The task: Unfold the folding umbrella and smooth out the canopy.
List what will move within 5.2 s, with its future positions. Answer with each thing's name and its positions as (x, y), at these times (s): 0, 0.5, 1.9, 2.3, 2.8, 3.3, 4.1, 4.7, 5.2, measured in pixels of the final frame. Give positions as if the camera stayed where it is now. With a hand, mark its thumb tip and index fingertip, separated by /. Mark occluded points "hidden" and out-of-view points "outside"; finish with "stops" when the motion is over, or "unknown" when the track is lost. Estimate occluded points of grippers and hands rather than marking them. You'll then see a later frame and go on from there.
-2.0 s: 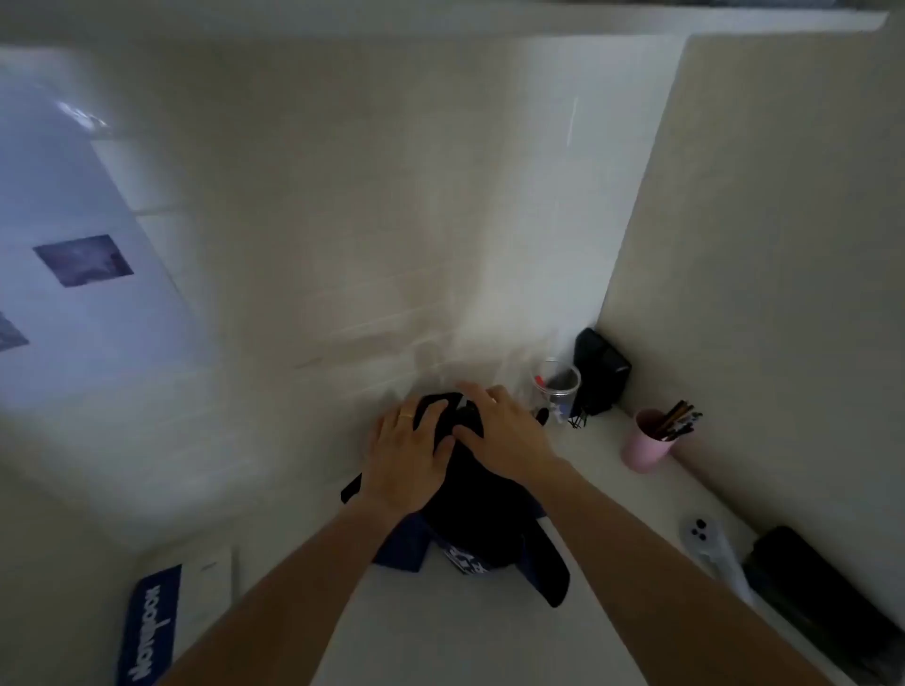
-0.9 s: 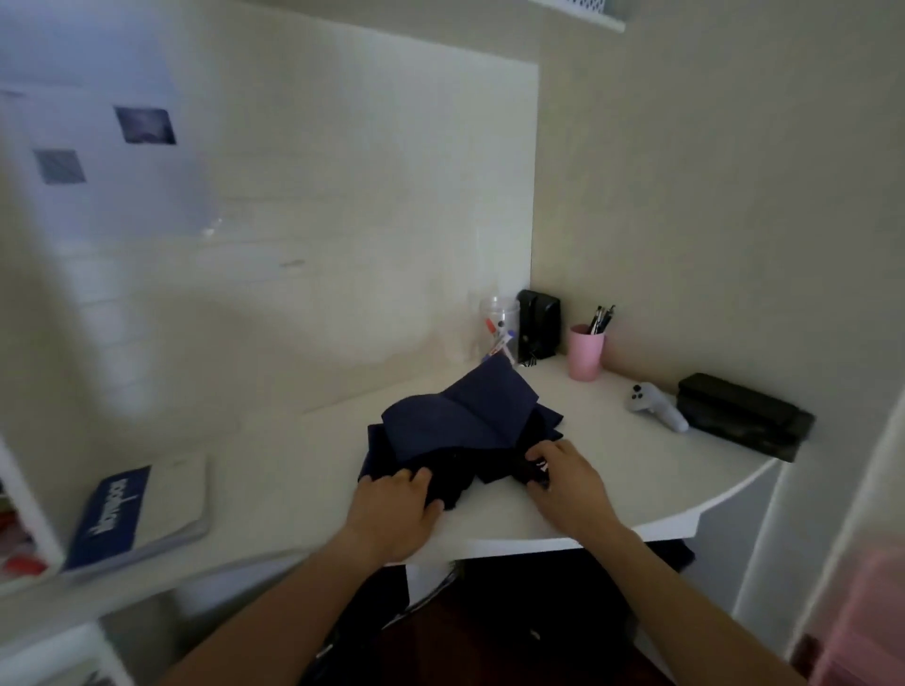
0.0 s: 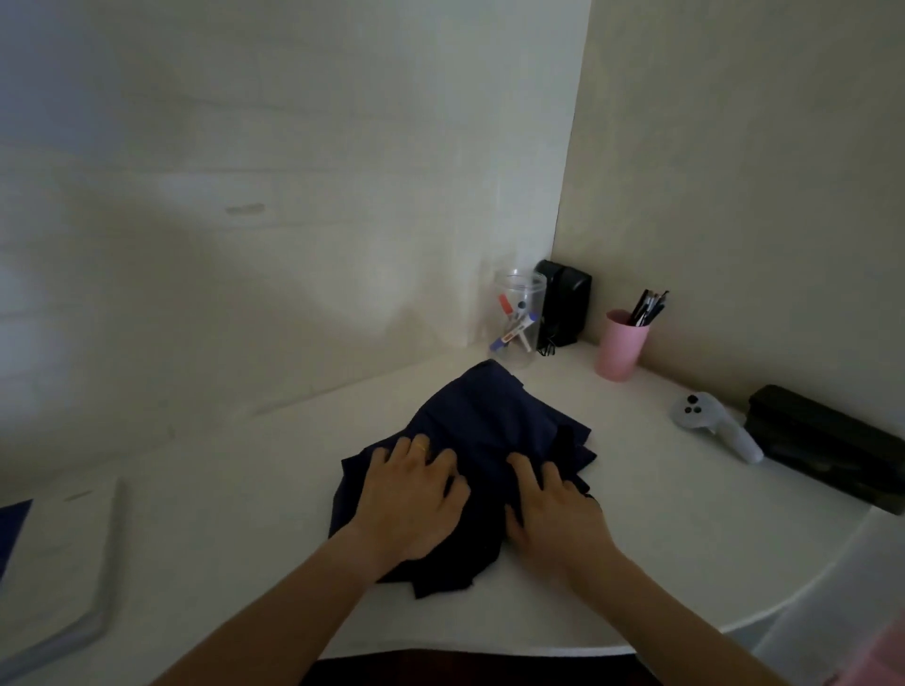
navy folding umbrella: (474, 460) (466, 327) (565, 107) (389, 250) (371, 342) (307, 375) (279, 363) (244, 398) (383, 501)
left hand: (464, 480)/(444, 476) (413, 347)/(390, 280) (177, 126)/(260, 164) (203, 288)/(201, 296) (329, 258)/(279, 140) (266, 317)/(225, 296) (145, 361)/(156, 280) (278, 313)/(289, 264) (423, 444)/(425, 435)
right hand: (501, 498)/(513, 447) (511, 362)/(518, 353) (552, 276)/(587, 195) (577, 301)/(577, 186) (576, 341)/(542, 249) (566, 250)/(576, 86) (450, 462)/(450, 475) (465, 347)/(470, 326) (396, 574)/(394, 557)

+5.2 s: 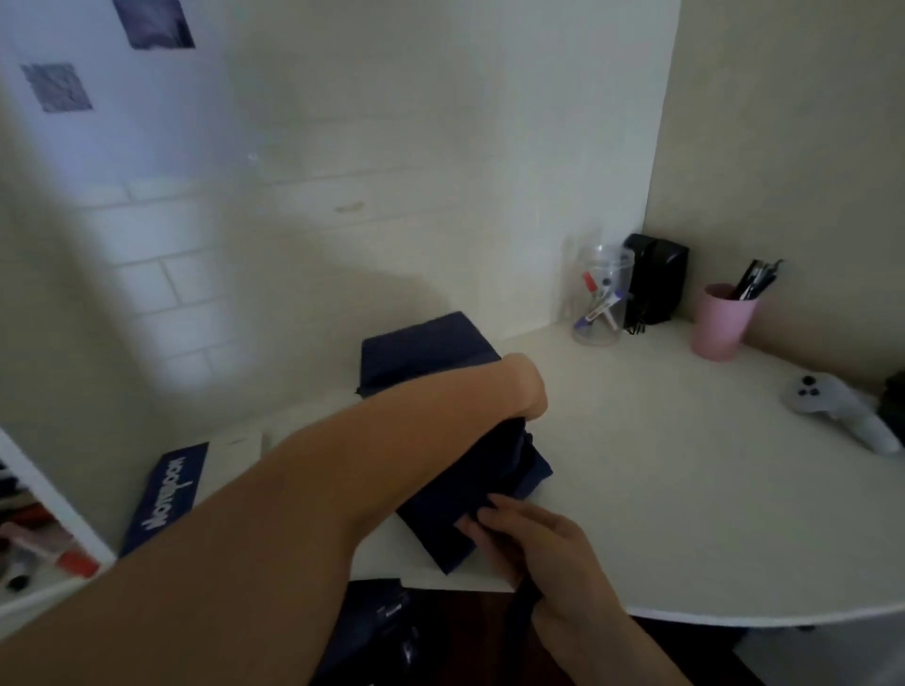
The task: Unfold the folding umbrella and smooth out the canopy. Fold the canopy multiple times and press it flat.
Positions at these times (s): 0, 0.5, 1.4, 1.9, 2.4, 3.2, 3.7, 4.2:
navy folding umbrella: (467, 460) (512, 430) (487, 456) (482, 459) (479, 442) (479, 439) (475, 444) (478, 450)
left hand: (503, 414)/(506, 407) (494, 421)/(501, 393) (460, 515)/(439, 478) (446, 506)/(422, 459) (446, 511)/(429, 466) (432, 382)/(436, 380) (423, 402)/(417, 435) (427, 431)/(434, 441)
right hand: (477, 517)/(475, 504) (516, 532)/(506, 534) (547, 569)/(552, 575) (524, 534)/(528, 495) (520, 526)/(530, 495) (541, 412)/(543, 390) (532, 418)/(536, 421) (545, 437)/(546, 433)

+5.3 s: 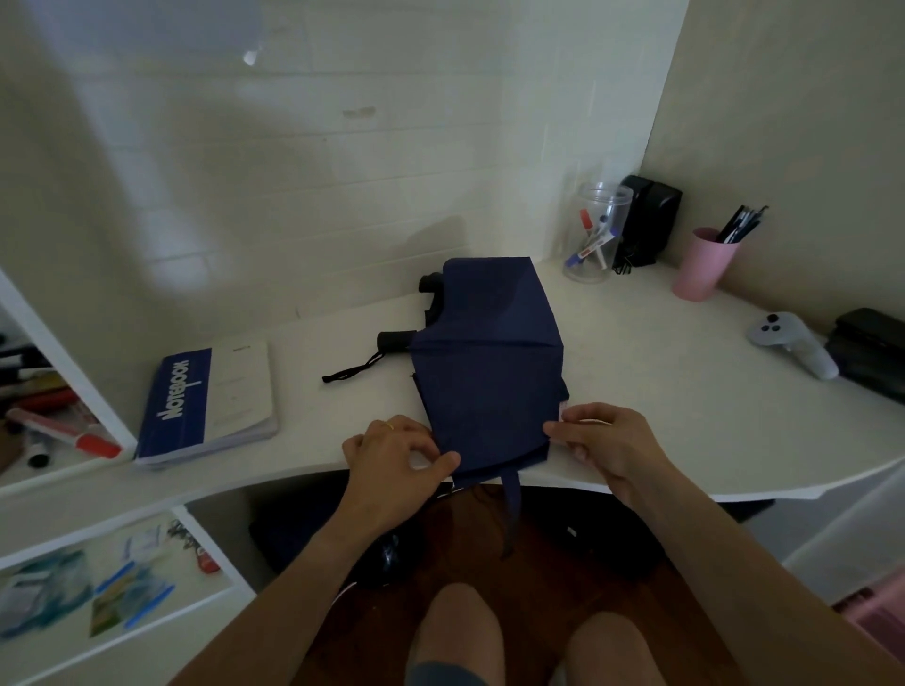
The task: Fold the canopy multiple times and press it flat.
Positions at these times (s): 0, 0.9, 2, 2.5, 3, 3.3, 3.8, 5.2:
left hand: (458, 452)/(444, 469) (480, 459)/(489, 411) (439, 348)/(422, 363) (458, 442)/(462, 376) (460, 429)/(450, 379) (456, 412)/(452, 356) (456, 421)/(452, 358) (485, 455)/(490, 402)
right hand: (543, 430)/(559, 424) (533, 454)/(524, 426) (551, 416)/(559, 385) (549, 416)/(544, 405) (547, 439)/(554, 429) (539, 396)/(548, 385) (551, 384)/(555, 376) (533, 302)/(538, 295)

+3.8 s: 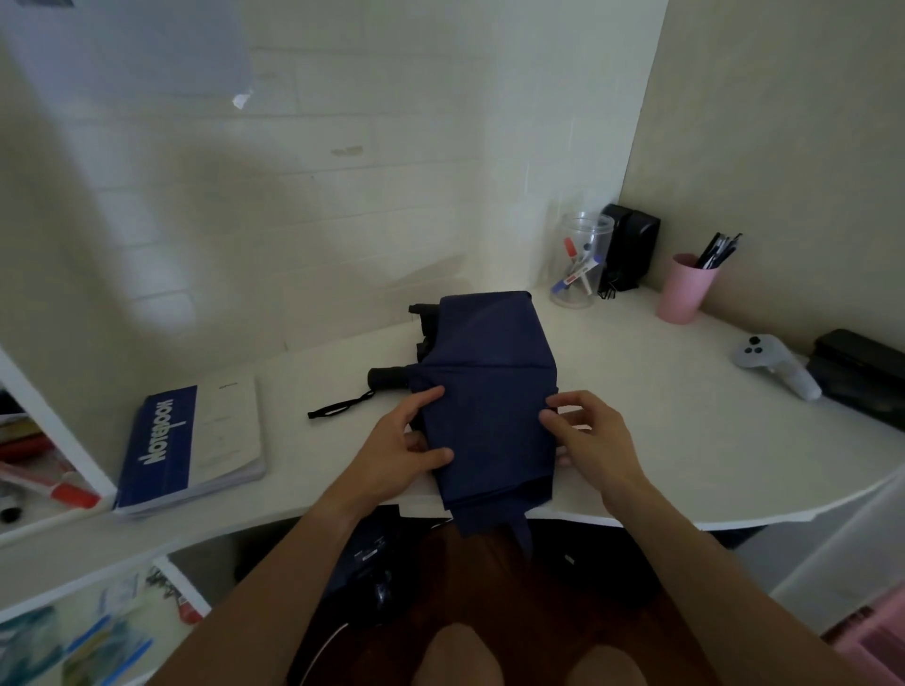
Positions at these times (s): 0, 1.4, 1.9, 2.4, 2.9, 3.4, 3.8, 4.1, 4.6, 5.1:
left hand: (450, 455)/(445, 391) (481, 491)/(484, 435) (458, 475)/(446, 451) (458, 453)/(454, 488) (446, 467)/(420, 466) (492, 508)/(496, 459) (467, 457)/(484, 425) (463, 452)/(484, 420) (464, 453)/(471, 421) (437, 406)/(433, 394)
right hand: (544, 415)/(548, 407) (523, 333)/(527, 326) (549, 457)/(553, 442) (539, 430)/(548, 413) (547, 472)/(571, 439) (524, 445)/(503, 429) (511, 448)/(493, 408) (539, 339)/(548, 331) (534, 392)/(527, 385) (539, 421)/(539, 421)

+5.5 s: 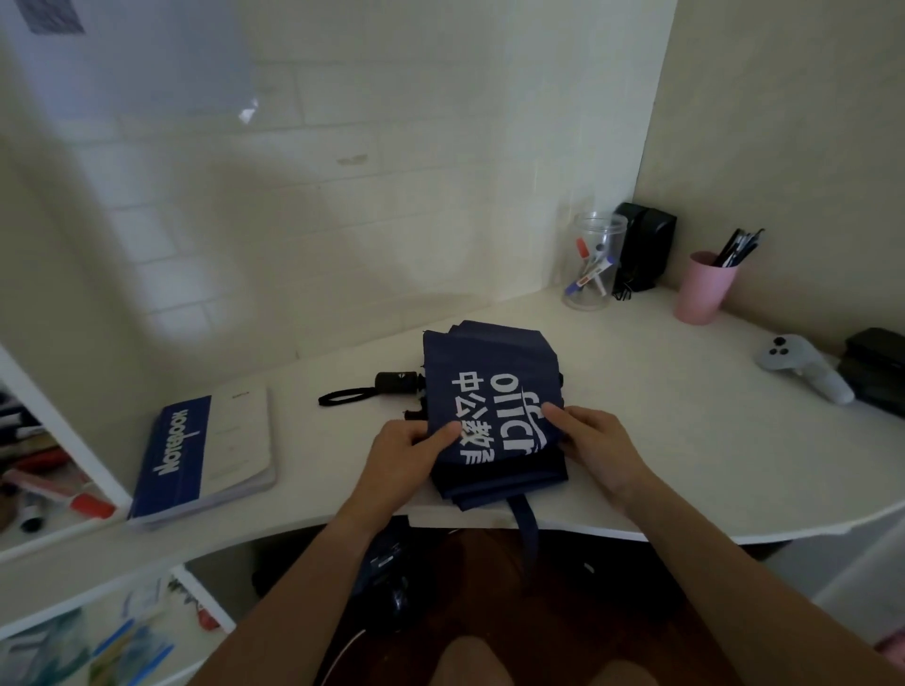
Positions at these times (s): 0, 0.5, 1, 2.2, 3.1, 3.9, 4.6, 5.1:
navy folding umbrella: (492, 407) (492, 410) (492, 412) (492, 407) (491, 427) stops
left hand: (459, 420)/(461, 443) (473, 470)/(472, 459) (453, 476)/(430, 501) (475, 490)/(489, 444) (462, 470)/(414, 424) (451, 439)/(424, 418) (468, 515)/(446, 414) (468, 463)/(444, 425)
right hand: (542, 406)/(537, 431) (539, 443)/(550, 427) (555, 464)/(577, 458) (529, 338)/(545, 349) (555, 486)/(543, 468) (544, 453)/(564, 458) (550, 481)/(550, 443) (516, 488)/(500, 434)

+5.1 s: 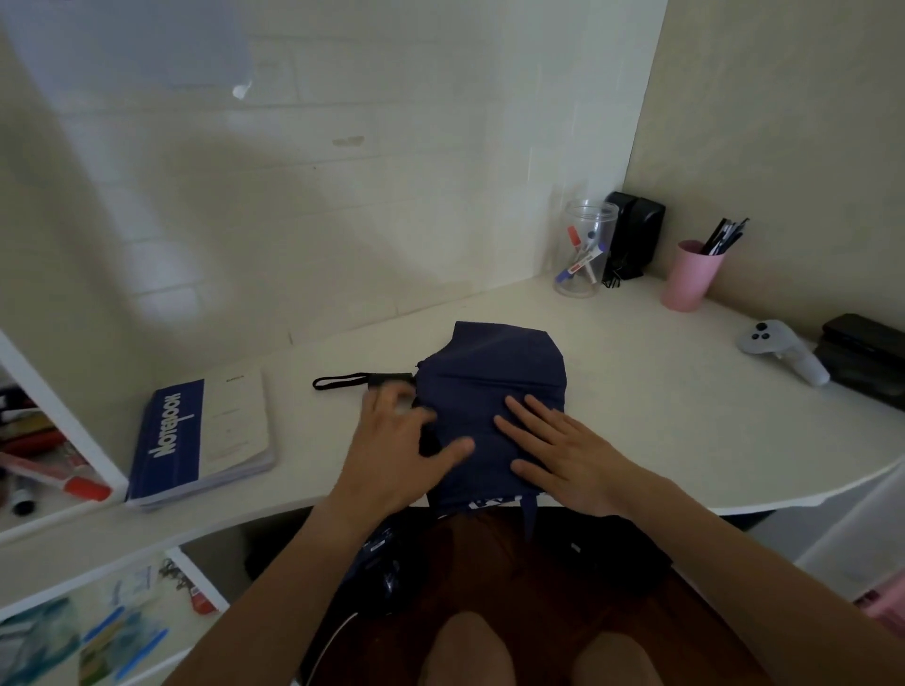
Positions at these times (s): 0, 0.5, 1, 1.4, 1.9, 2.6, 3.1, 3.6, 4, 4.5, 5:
navy folding umbrella: (488, 405) (490, 407) (491, 391) (494, 414) (493, 422) (493, 427) (491, 430) (491, 436) (490, 427) (494, 437) (493, 429)
left hand: (469, 441)/(444, 406) (480, 494)/(488, 430) (480, 480)/(495, 436) (496, 461)/(493, 444) (452, 407)/(437, 395) (448, 417)/(451, 412) (434, 451)/(449, 436) (459, 476)/(444, 469) (493, 476)/(502, 433) (489, 477)/(488, 445) (496, 466)/(500, 431)
right hand: (516, 465)/(498, 415) (533, 409)/(534, 391) (531, 318)/(534, 314) (555, 362)/(563, 357) (569, 388)/(563, 377) (556, 433)/(554, 418) (550, 435)/(560, 437) (546, 468)/(538, 449) (517, 447)/(508, 405) (517, 381)/(517, 374) (507, 407)/(499, 378)

